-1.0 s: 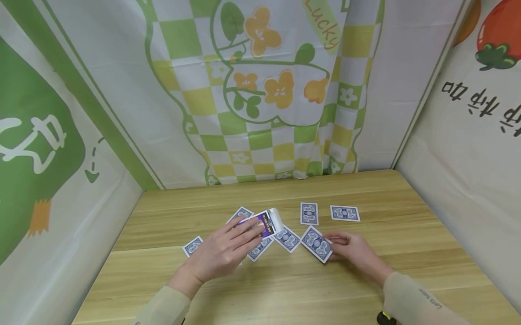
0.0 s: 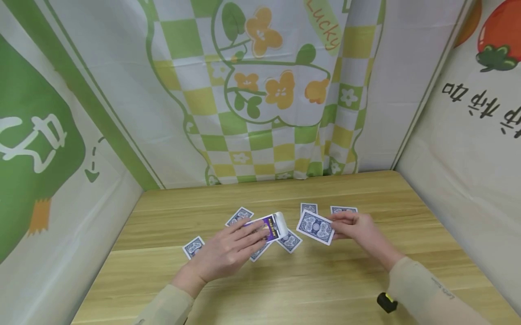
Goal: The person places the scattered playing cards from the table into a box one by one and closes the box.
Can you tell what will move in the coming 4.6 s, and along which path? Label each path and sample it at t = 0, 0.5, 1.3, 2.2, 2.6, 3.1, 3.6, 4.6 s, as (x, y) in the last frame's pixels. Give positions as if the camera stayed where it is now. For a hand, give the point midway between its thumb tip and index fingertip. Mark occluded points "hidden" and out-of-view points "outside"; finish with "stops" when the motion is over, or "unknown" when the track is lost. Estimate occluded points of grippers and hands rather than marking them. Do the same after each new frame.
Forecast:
purple playing card box: (263, 229) (267, 233) (270, 236) (273, 239) stops
blue-backed playing card: (316, 227) (309, 224) (305, 233) (296, 235) (295, 236) (295, 236) (294, 237) hidden
left hand: (254, 241) (260, 245) (264, 248) (267, 251) stops
right hand: (321, 221) (313, 217) (306, 223) (297, 225) (294, 225) (291, 226) (289, 227) (303, 219)

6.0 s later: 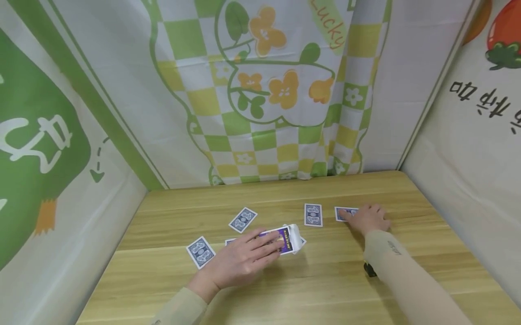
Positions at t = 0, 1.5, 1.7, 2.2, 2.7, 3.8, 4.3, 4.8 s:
blue-backed playing card: (348, 214) (358, 220) (357, 221) (357, 223) (358, 227) (362, 224) (365, 224) (367, 226)
right hand: (344, 209) (341, 221) (341, 222) (344, 222) (345, 220) (354, 216) (361, 217) (363, 217)

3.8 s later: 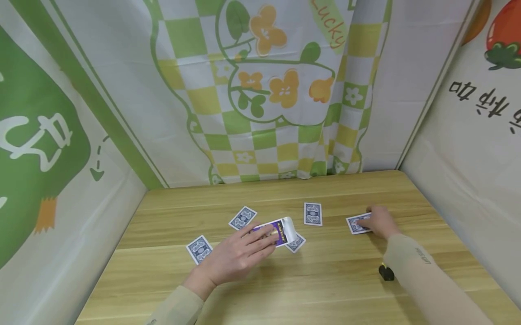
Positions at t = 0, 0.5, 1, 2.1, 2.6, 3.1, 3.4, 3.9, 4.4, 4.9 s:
blue-backed playing card: (361, 223) (364, 223) (366, 225) (363, 227) (350, 219) (330, 217) (323, 218) (316, 223) (314, 227) (312, 227)
right hand: (353, 215) (360, 217) (362, 216) (364, 219) (353, 213) (336, 212) (330, 214) (323, 217) (320, 221) (317, 221)

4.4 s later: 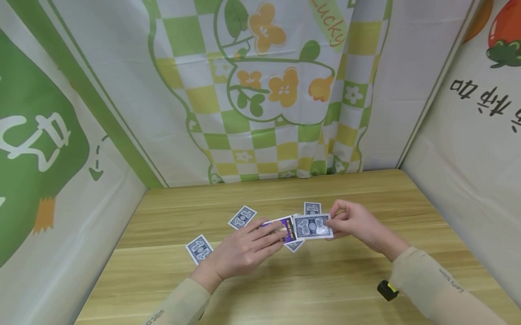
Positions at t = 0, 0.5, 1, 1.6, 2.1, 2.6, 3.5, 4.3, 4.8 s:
blue-backed playing card: (313, 227) (312, 227) (307, 229) (301, 230) (298, 231) hidden hidden hidden hidden
right hand: (320, 221) (317, 221) (312, 222) (305, 227) (301, 228) (296, 232) (308, 212) (305, 207) (304, 209)

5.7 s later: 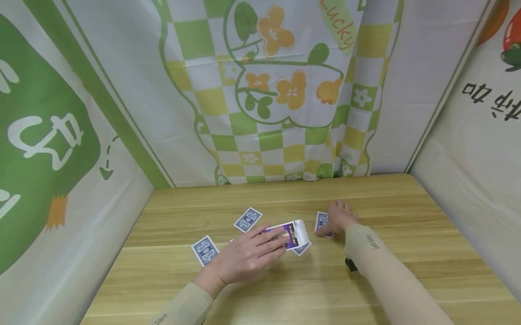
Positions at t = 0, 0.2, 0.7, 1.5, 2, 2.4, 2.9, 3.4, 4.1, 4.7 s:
blue-backed playing card: (324, 224) (325, 224) (328, 227) (331, 230) (332, 230) (334, 230) (336, 231) (337, 234) (344, 229) (335, 222)
right hand: (316, 217) (315, 218) (314, 222) (313, 225) (316, 222) (323, 220) (328, 219) (331, 222) (340, 218) (334, 212)

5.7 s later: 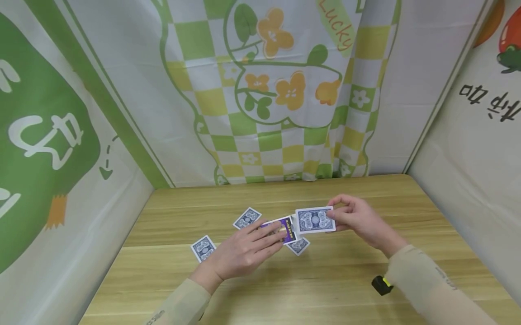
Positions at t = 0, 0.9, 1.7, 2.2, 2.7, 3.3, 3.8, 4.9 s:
purple playing card box: (280, 231) (278, 232) (280, 232) (281, 233) (281, 232) (281, 231) (281, 222) (293, 221)
blue-backed playing card: (316, 219) (310, 226) (301, 229) (299, 229) (298, 229) hidden hidden hidden
right hand: (319, 211) (311, 217) (300, 223) (295, 225) (292, 229) (293, 226) (298, 218) (294, 220)

